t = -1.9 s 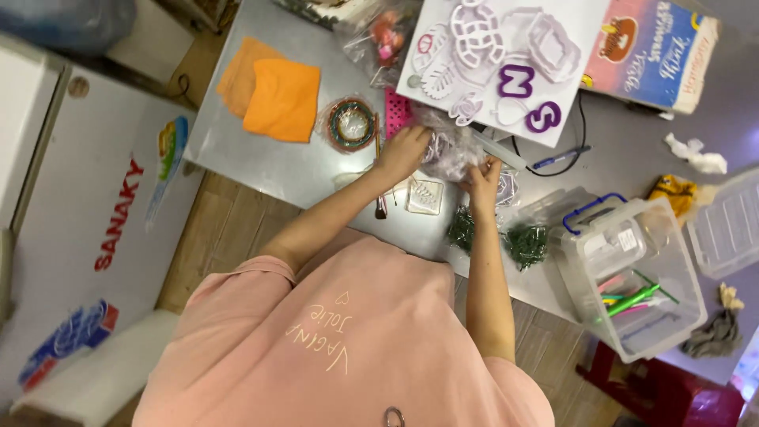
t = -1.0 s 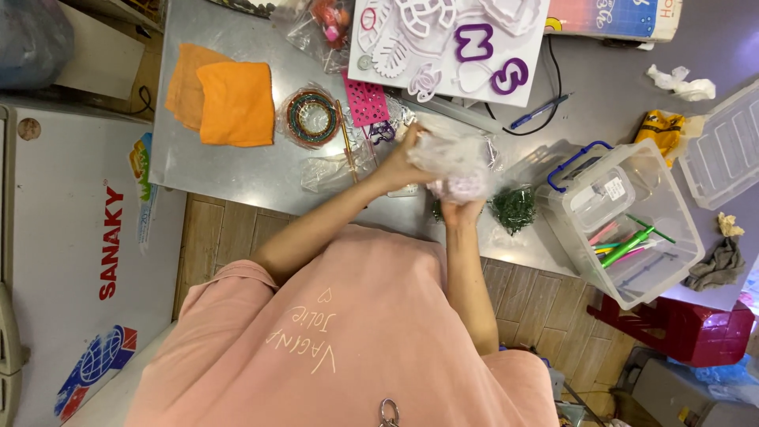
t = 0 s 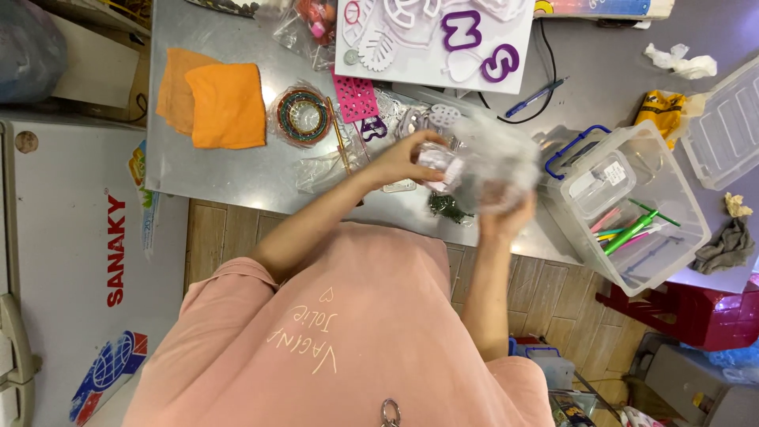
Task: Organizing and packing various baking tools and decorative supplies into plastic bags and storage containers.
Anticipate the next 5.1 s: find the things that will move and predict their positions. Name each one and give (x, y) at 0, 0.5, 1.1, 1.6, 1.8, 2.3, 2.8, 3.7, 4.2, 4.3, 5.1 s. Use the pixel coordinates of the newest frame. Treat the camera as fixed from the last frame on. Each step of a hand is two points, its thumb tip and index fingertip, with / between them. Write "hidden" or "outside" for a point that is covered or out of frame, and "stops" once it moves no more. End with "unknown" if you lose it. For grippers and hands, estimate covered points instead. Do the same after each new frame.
crumpled translucent plastic bag: (498, 160) (611, 87) stops
small nested white cutter set: (436, 165) (377, 146) (430, 186) (415, 191) stops
small white perforated cutter: (445, 115) (445, 115) (469, 131) (487, 164) (487, 161) (460, 145) (485, 174) (466, 159) hidden hidden hidden
medium white perforated cutter: hidden hidden hidden outside outside (460, 133) (484, 164) (465, 154) (458, 146) stops
large white lattice cutter: (412, 8) (412, 8) (412, 8) (412, 8) (412, 8) (412, 8) outside (448, 161) (452, 156) stops
white angular outline cutter: hidden hidden hidden hidden hidden hidden (430, 0) (430, 0) outside outside (420, 39)
white rosebud outline cutter: (500, 7) (500, 7) (500, 7) (500, 7) (500, 7) (500, 7) (500, 7) (500, 7) (500, 7) outside (445, 45)
left hand: (440, 178)/(444, 145) (379, 148)/(376, 133) (434, 192)/(432, 154) outside outside (427, 112)/(437, 28) outside (439, 115)/(433, 71) (408, 16)/outside (398, 12)/outside (414, 58)/outside
right hand: (527, 184)/(521, 167) (504, 147)/(517, 136) (475, 137)/(483, 136) (494, 169)/(494, 170) (495, 170)/(494, 162) (468, 143)/(485, 123) (496, 173)/(499, 157) (469, 156)/(484, 143) (496, 75)/(521, 60) (493, 16)/outside (530, 44)/(534, 33)

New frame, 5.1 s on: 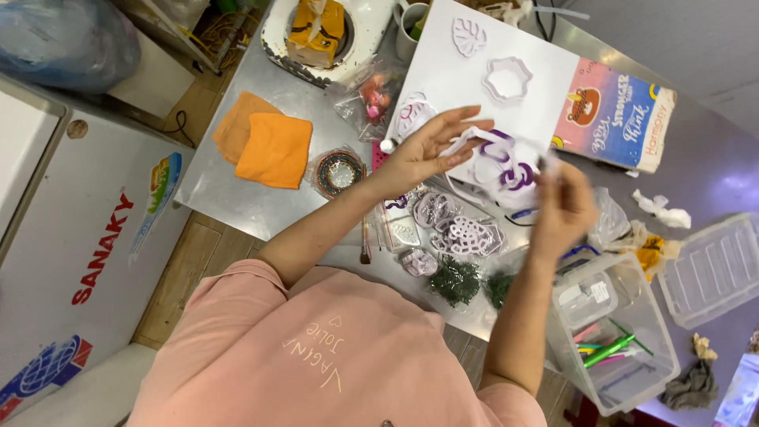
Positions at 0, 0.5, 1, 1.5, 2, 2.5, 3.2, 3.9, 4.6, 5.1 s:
white angular outline cutter: (468, 148) (427, 227) (430, 234) (446, 231) (462, 258) (448, 250) (445, 260) (415, 251) (429, 249) (472, 264)
white rosebud outline cutter: (510, 172) (429, 229) (428, 230) (450, 223) (468, 250) (453, 245) (443, 256) (413, 247) (428, 245) (476, 250)
white scalloped outline cutter: (506, 79) (506, 79) (506, 79) (506, 79) (512, 77) (456, 239) (438, 254) (404, 245) (416, 237) (418, 214)
white oval outline cutter: hidden (410, 124) (419, 122) (447, 218) (467, 248) hidden hidden hidden hidden hidden
clear zip bag: (344, 227) (344, 227) (344, 227) (344, 227) hidden hidden (334, 224) (365, 242) (405, 256) (405, 242)
left hand: (460, 160)/(476, 106) (417, 216)/(423, 197) (423, 150)/(430, 85) (434, 206)/(452, 212) (502, 105)/(520, 52) (433, 262)/(467, 220) (373, 250)/(372, 193) (411, 269)/(406, 219) (412, 247)/(415, 229) (405, 226)/(405, 218)
right hand: (550, 171)/(554, 164) (446, 241)/(455, 217) (457, 239)/(449, 220) (466, 226)/(484, 202) (480, 257)/(484, 243) (466, 251)/(457, 231) (447, 260)/(461, 252) (410, 249)/(429, 235) (466, 244)/(466, 242) (498, 257)/(507, 248)

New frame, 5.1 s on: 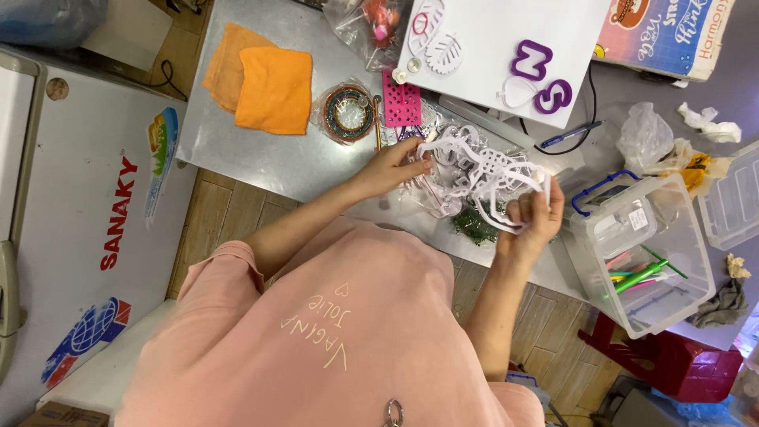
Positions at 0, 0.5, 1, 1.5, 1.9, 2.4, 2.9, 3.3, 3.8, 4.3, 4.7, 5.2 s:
white angular outline cutter: (508, 202) (462, 203) (460, 214) (417, 245) (509, 271) (496, 213) (486, 228) (498, 242) (488, 248) (473, 220) (512, 241) (489, 229)
white rosebud outline cutter: (516, 186) (468, 189) (466, 201) (420, 234) (529, 253) (508, 198) (482, 198) (510, 208) (479, 203) (488, 193) (495, 186) (459, 188)
white scalloped outline cutter: (451, 152) (447, 168) (445, 186) (449, 184) (454, 182) hidden hidden hidden hidden (414, 129) (440, 139) (440, 162)
clear zip bag: (427, 184) (432, 195) (436, 198) (423, 210) (431, 190) (423, 173) (447, 189) (460, 193) (460, 194) (430, 151) (469, 170) (456, 177)
left hand: (431, 166)/(429, 158) (439, 182)/(447, 166) (430, 181)/(432, 168) (428, 210)/(440, 196) (425, 187)/(423, 187) (430, 137)/(427, 133) (439, 179)/(425, 173) (446, 183)/(451, 171) (450, 189)/(457, 161) (472, 233)/(490, 188) (438, 139)/(449, 117) (446, 164)/(451, 142)
right hand: (536, 192)/(545, 181) (475, 186)/(477, 167) (475, 197)/(473, 182) (435, 226)/(439, 220) (557, 235)/(537, 233) (520, 205)/(517, 184) (501, 201)/(511, 214) (510, 223)/(523, 230) (510, 216)/(516, 227) (478, 193)/(496, 196) (536, 190)/(541, 202) (498, 191)/(518, 203)

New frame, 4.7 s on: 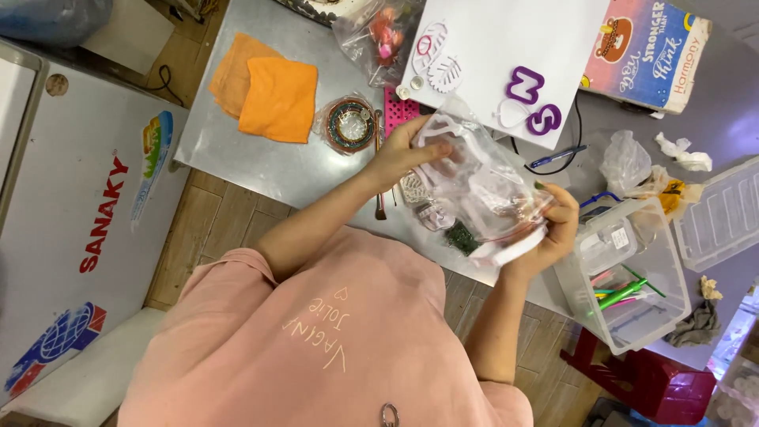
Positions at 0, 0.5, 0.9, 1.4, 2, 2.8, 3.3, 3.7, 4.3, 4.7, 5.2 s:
white angular outline cutter: (512, 249) (491, 237) (515, 246) (462, 246) (487, 236) (445, 231) (453, 226) (443, 221) (458, 215) (452, 219) (438, 201)
white rosebud outline cutter: (498, 196) (463, 197) (468, 195) (450, 196) hidden hidden hidden hidden hidden hidden hidden
white scalloped outline cutter: (448, 148) (447, 171) (427, 187) (427, 186) (422, 172) (425, 153) (425, 153) hidden hidden hidden hidden
clear zip bag: (477, 178) (463, 185) (455, 189) (450, 193) (431, 187) (428, 172) (432, 173) (435, 183) (436, 180) (435, 174) (428, 170)
left hand: (446, 148)/(456, 130) (453, 173)/(457, 153) (417, 181)/(444, 165) (436, 199)/(430, 131) (430, 177)/(424, 143) (430, 196)/(423, 194) (434, 204)/(427, 202) (436, 186)/(429, 187) (438, 183)/(435, 184) (436, 196)/(452, 182) (441, 219)/(458, 204)
right hand: (536, 201)/(541, 213) (501, 201)/(520, 212) (517, 214)/(526, 196) (455, 228)/(471, 207) (516, 225)/(502, 221) (467, 249)/(459, 240) (471, 244)/(463, 236) (460, 233)/(453, 229) (478, 228)/(469, 224) (474, 230)/(464, 229) (455, 211)/(448, 208)

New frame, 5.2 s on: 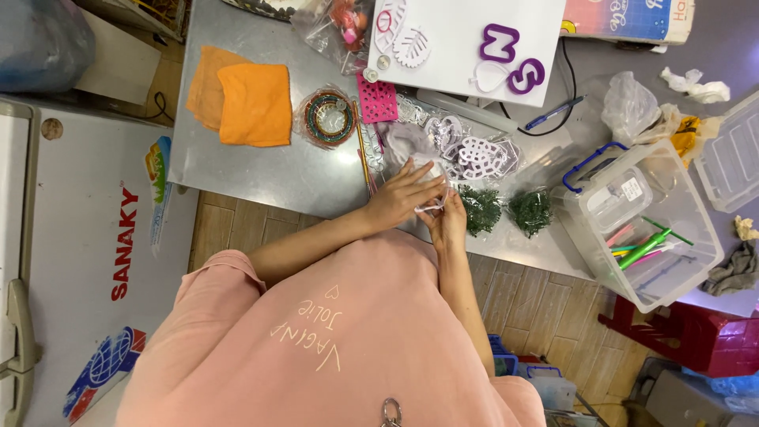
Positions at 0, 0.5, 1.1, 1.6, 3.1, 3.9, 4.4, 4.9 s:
white angular outline cutter: (427, 184) (416, 159) hidden hidden hidden hidden hidden hidden
clear zip bag: (412, 154) (407, 147) (419, 160) (427, 139) (453, 214) (465, 233) (470, 244) (457, 238)
left hand: (429, 203)/(444, 184) (420, 186)/(437, 161) (434, 200)/(450, 183) (456, 209)/(481, 197) (445, 183)/(443, 177) (449, 203)/(447, 199) (443, 214)/(443, 208) (450, 232)/(455, 214)
right hand: (448, 191)/(441, 189) (447, 174)/(440, 174) (447, 187)/(456, 169) (485, 176)/(487, 182) (529, 208)/(531, 207) (537, 220)/(535, 220) (523, 229)/(525, 228) (480, 220)/(487, 223)

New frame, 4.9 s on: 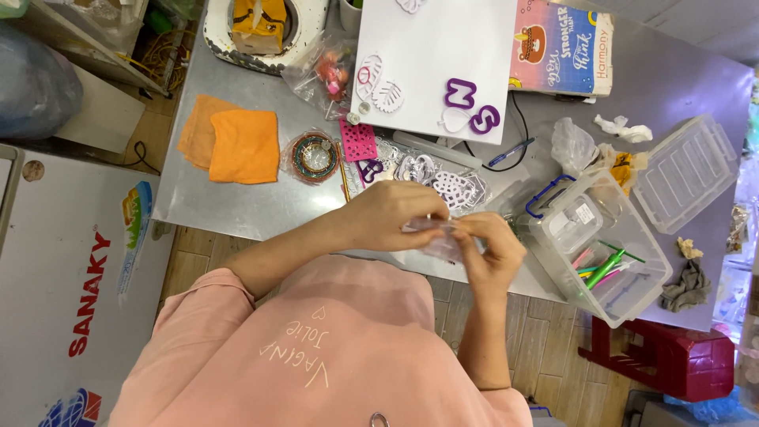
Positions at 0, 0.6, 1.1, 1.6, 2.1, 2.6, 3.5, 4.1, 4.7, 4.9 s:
medium white perforated cutter: (453, 190) (453, 190) (453, 190) (453, 190) (453, 190) (453, 190) (453, 190) (453, 190) (432, 174) (430, 166)
large white lattice cutter: (455, 197) (455, 197) (455, 197) (455, 197) (455, 197) (455, 197) (455, 197) (455, 197) (427, 182) (428, 175)
clear zip bag: (441, 237) (500, 250) (642, 310) (628, 235) (580, 231) (585, 226) (571, 241) stops
bagged geometric white cutters: (474, 189) (474, 189) (474, 189) (474, 189) (474, 189) (474, 189) (474, 189) (474, 189) (463, 176) (444, 175)
left hand: (434, 235)/(437, 218) (467, 253)/(470, 248) (589, 275)/(590, 257) (613, 257)/(623, 220) (576, 252)/(581, 227) (584, 252)/(596, 238) (549, 249)/(554, 231) (391, 157)/(379, 150) (395, 185)/(397, 157) (404, 177)/(413, 136)
right hand: (459, 226)/(465, 228) (542, 246)/(539, 248) (741, 322)/(714, 320) (680, 316)/(688, 314) (623, 306)/(634, 304) (625, 302)/(631, 298) (603, 211)/(589, 214) (607, 236)/(621, 229) (427, 198)/(439, 154) (430, 193)/(451, 151)

